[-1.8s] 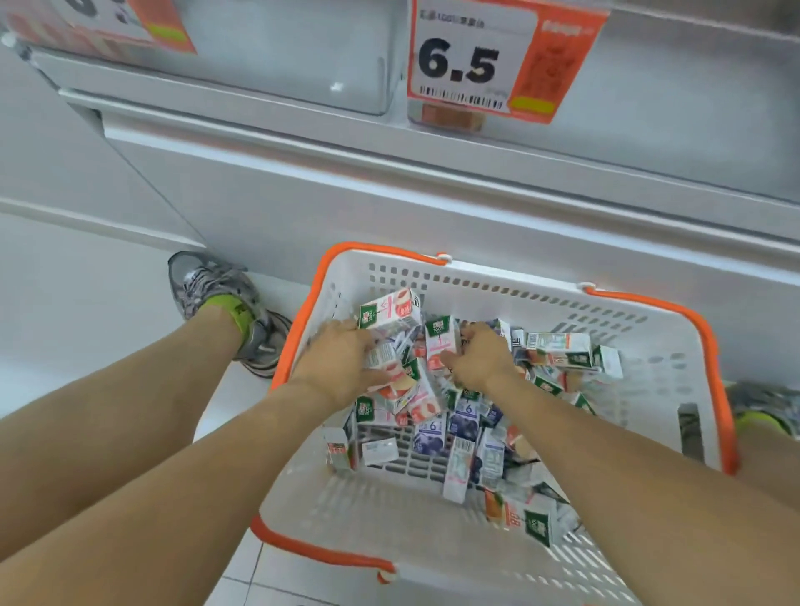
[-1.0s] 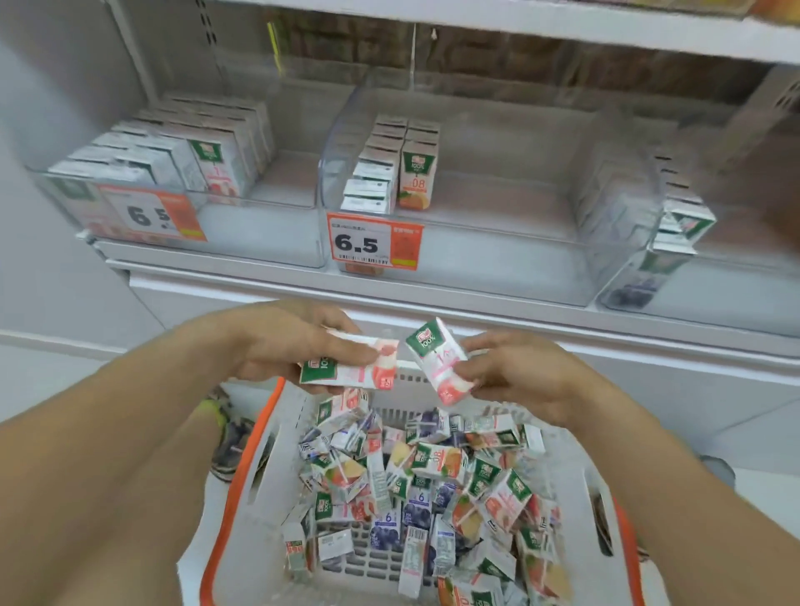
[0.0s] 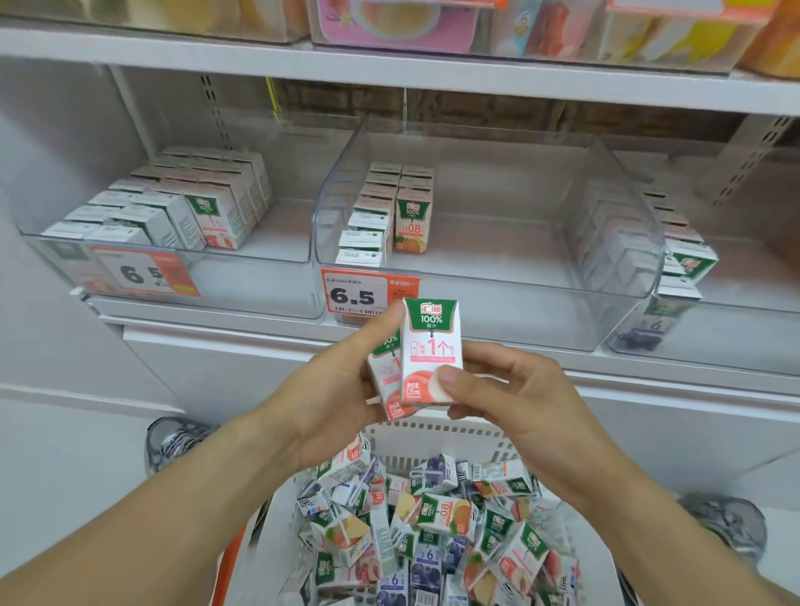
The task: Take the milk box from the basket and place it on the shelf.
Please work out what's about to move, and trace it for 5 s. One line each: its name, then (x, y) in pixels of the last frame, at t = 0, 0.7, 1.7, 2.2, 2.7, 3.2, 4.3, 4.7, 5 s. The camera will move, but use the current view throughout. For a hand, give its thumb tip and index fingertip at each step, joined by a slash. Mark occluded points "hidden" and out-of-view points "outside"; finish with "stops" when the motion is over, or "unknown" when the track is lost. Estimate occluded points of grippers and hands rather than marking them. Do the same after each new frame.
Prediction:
pink peach drink carton: (389, 375) (362, 359) (137, 202) (174, 191) (184, 203) (151, 212) hidden hidden hidden
pink peach drink carton: (431, 351) (396, 378) (154, 232) (158, 213) (173, 224) (170, 233) stops
orange drink carton: (445, 515) (445, 515) (445, 515) (445, 515) (445, 515) (445, 515) (459, 527) (439, 477) (369, 455)
pink peach drink carton: (520, 556) (520, 556) (520, 556) (520, 556) (520, 556) (520, 556) (498, 561) (500, 531) (463, 467)
left hand: (405, 314)/(434, 333) (410, 393)/(402, 339) (105, 276)/(116, 258) (177, 267)/(143, 243) (175, 265)/(146, 242) (318, 342)/(321, 345) (464, 559)/(449, 518) (464, 496)/(435, 477) (387, 497)/(376, 446)
right hand: (443, 376)/(436, 348) (403, 409)/(409, 342) (158, 203)/(203, 174) (150, 220)/(177, 183) (160, 239)/(193, 204) (359, 391)/(354, 394) (493, 585)/(522, 521) (498, 543)/(504, 502) (460, 469)/(483, 428)

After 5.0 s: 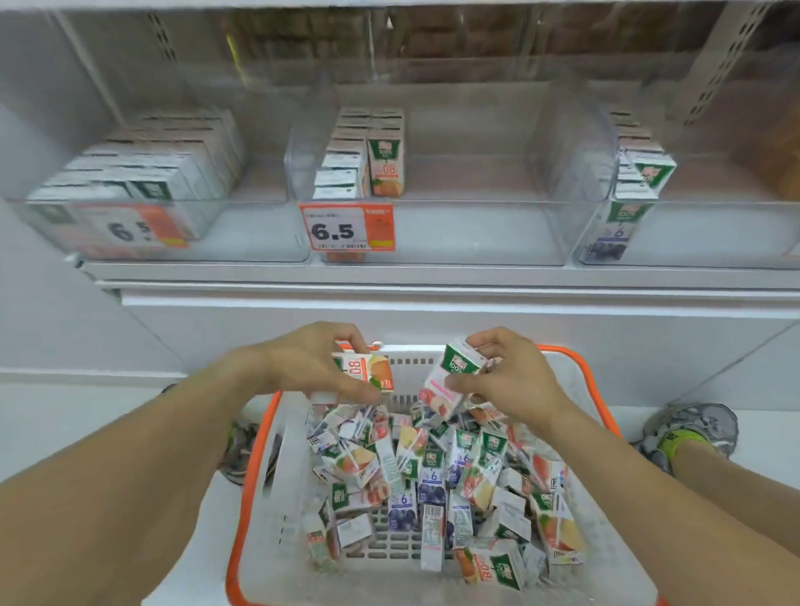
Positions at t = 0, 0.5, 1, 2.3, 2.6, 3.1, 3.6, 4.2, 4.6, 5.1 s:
orange drink carton: (362, 371) (190, 307) (120, 291) (395, 121) (378, 156) (385, 172) stops
pink peach drink carton: (450, 379) (173, 188) (95, 163) (145, 197) stops
pink peach drink carton: (345, 397) (345, 397) (345, 397) (345, 397) (345, 397) (345, 397) (345, 397) (353, 396) (371, 389) (413, 329)
purple grape drink carton: (431, 406) (431, 406) (431, 406) (431, 406) (431, 406) (431, 406) (431, 406) (427, 405) (440, 407) (518, 351)
left hand: (381, 401)/(369, 366) (218, 322)/(204, 268) (163, 297)/(150, 251) (350, 210)/(308, 137) (347, 209)/(298, 139) (342, 209)/(295, 144) (360, 378)/(361, 364) (353, 415)/(350, 378) (373, 412)/(368, 396) (416, 355)/(421, 317)
right hand: (448, 380)/(467, 345) (224, 215)/(233, 153) (112, 188)/(109, 140) (407, 131)/(411, 83) (385, 161)/(388, 126) (396, 129)/(397, 111) (441, 369)/(437, 371) (426, 401)/(441, 402) (436, 399)/(451, 402) (497, 384)/(487, 372)

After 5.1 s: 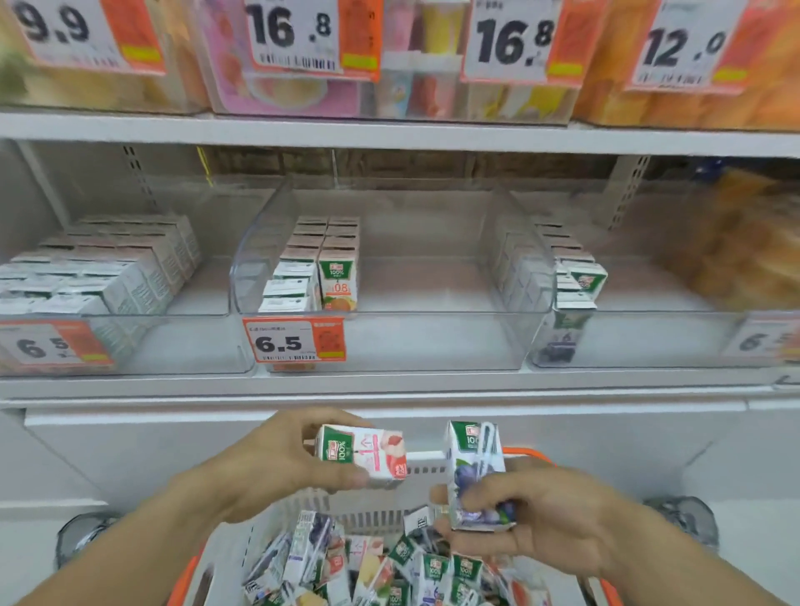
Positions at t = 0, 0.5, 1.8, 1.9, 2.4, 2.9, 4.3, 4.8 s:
pink peach drink carton: (362, 454) (431, 420) (454, 386) (454, 388) (425, 381) (274, 356) (203, 248) (203, 248)
purple grape drink carton: (479, 475) (510, 398) (598, 287) (598, 290) (601, 301) stops
left hand: (365, 488)/(373, 436) (439, 383)/(437, 387) (474, 345)/(467, 339) (474, 347)/(464, 340) (445, 350)/(428, 316) (238, 315)/(254, 292) (82, 337)/(58, 314) (279, 508)/(281, 513)
right hand: (457, 526)/(447, 505) (507, 388)/(484, 382) (582, 294)/(597, 264) (588, 293)/(594, 265) (603, 239)/(591, 233) (247, 358)/(252, 300) (127, 228)/(115, 214) (312, 506)/(314, 510)

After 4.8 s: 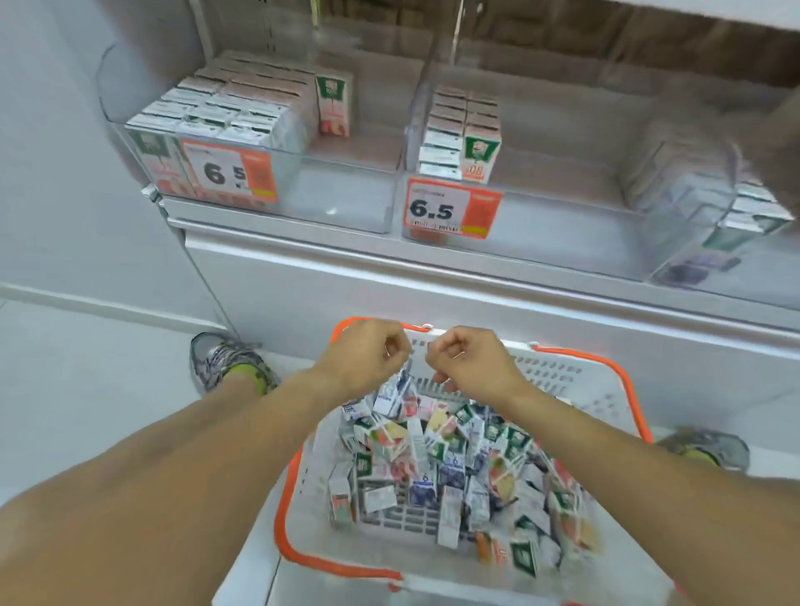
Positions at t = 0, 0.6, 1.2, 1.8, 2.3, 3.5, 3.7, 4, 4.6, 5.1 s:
purple grape drink carton: (391, 392) (390, 390) (428, 409) (516, 329) (560, 304) (559, 336) (592, 345) (696, 364) outside outside
purple grape drink carton: (358, 407) (365, 392) (384, 413) (466, 317) (508, 295) (513, 317) (561, 315) (677, 313) (766, 222) (772, 208)
left hand: (402, 352)/(404, 355) (369, 417)/(363, 386) (391, 421)/(380, 401) (476, 326)/(474, 327) (535, 304)/(532, 292) (559, 352)/(540, 302) (609, 352)/(602, 308) (708, 360)/(718, 303) outside/(789, 205) outside/(756, 190)
right hand: (431, 356)/(433, 359) (392, 376)/(410, 371) (424, 389)/(442, 402) (534, 320)/(520, 330) (565, 339)/(554, 287) (595, 342)/(581, 296) (683, 308)/(634, 280) (792, 299)/(737, 279) outside outside

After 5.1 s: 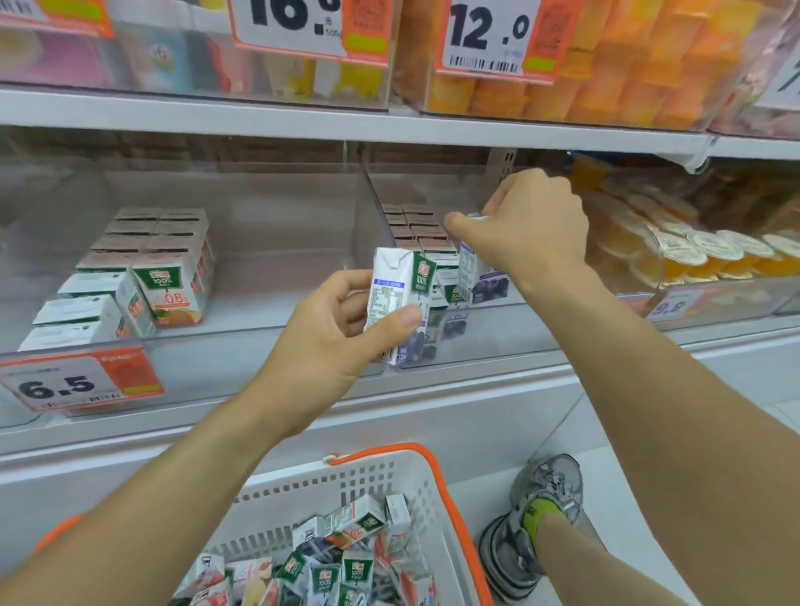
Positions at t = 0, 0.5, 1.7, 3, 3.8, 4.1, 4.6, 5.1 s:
purple grape drink carton: (481, 270) (490, 287) (465, 320) stops
purple grape drink carton: (401, 305) (411, 277) (448, 224) hidden hidden (436, 225) (436, 225) hidden
pink peach drink carton: hidden hidden hidden outside outside (176, 558) (82, 452) (69, 467)
orange drink carton: hidden hidden hidden outside outside (285, 548) (188, 369) (159, 288)
left hand: (411, 316)/(398, 283) (430, 277)/(415, 254) (452, 317)/(411, 222) outside outside (178, 533)/(157, 522) (49, 409)/(47, 410) (54, 446)/(42, 427)
right hand: (450, 212)/(491, 217) (463, 250)/(506, 251) (440, 211)/(449, 197) outside/(355, 585) outside/(331, 568) (266, 511)/(267, 520) (196, 421)/(194, 350) (130, 300)/(180, 275)

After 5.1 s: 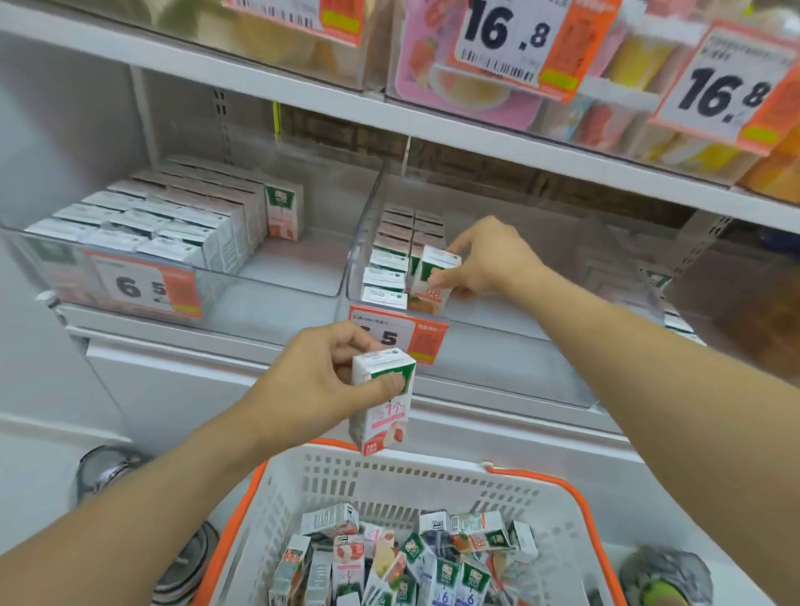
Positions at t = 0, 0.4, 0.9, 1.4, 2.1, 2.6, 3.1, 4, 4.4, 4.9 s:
pink peach drink carton: (381, 401) (360, 365) (299, 324) (269, 213) (277, 221) stops
pink peach drink carton: hidden hidden hidden hidden hidden outside outside (378, 570) (446, 501) (443, 431)
orange drink carton: outside outside outside outside outside outside outside (408, 504) (455, 464) (507, 348)
left hand: (399, 383)/(382, 365) (364, 336)/(360, 322) (290, 288)/(275, 262) (223, 287)/(208, 265) (177, 260)/(171, 251) (323, 475)/(326, 478) outside (369, 509)/(361, 505) (445, 442)/(419, 432) (443, 392)/(421, 372)
right hand: (423, 283)/(449, 272) (412, 297)/(443, 290) (289, 326)/(290, 270) (261, 206)/(273, 179) (240, 214)/(231, 204) (373, 554)/(378, 558) outside (433, 510)/(416, 454) (457, 447)/(466, 410) (510, 353)/(536, 313)

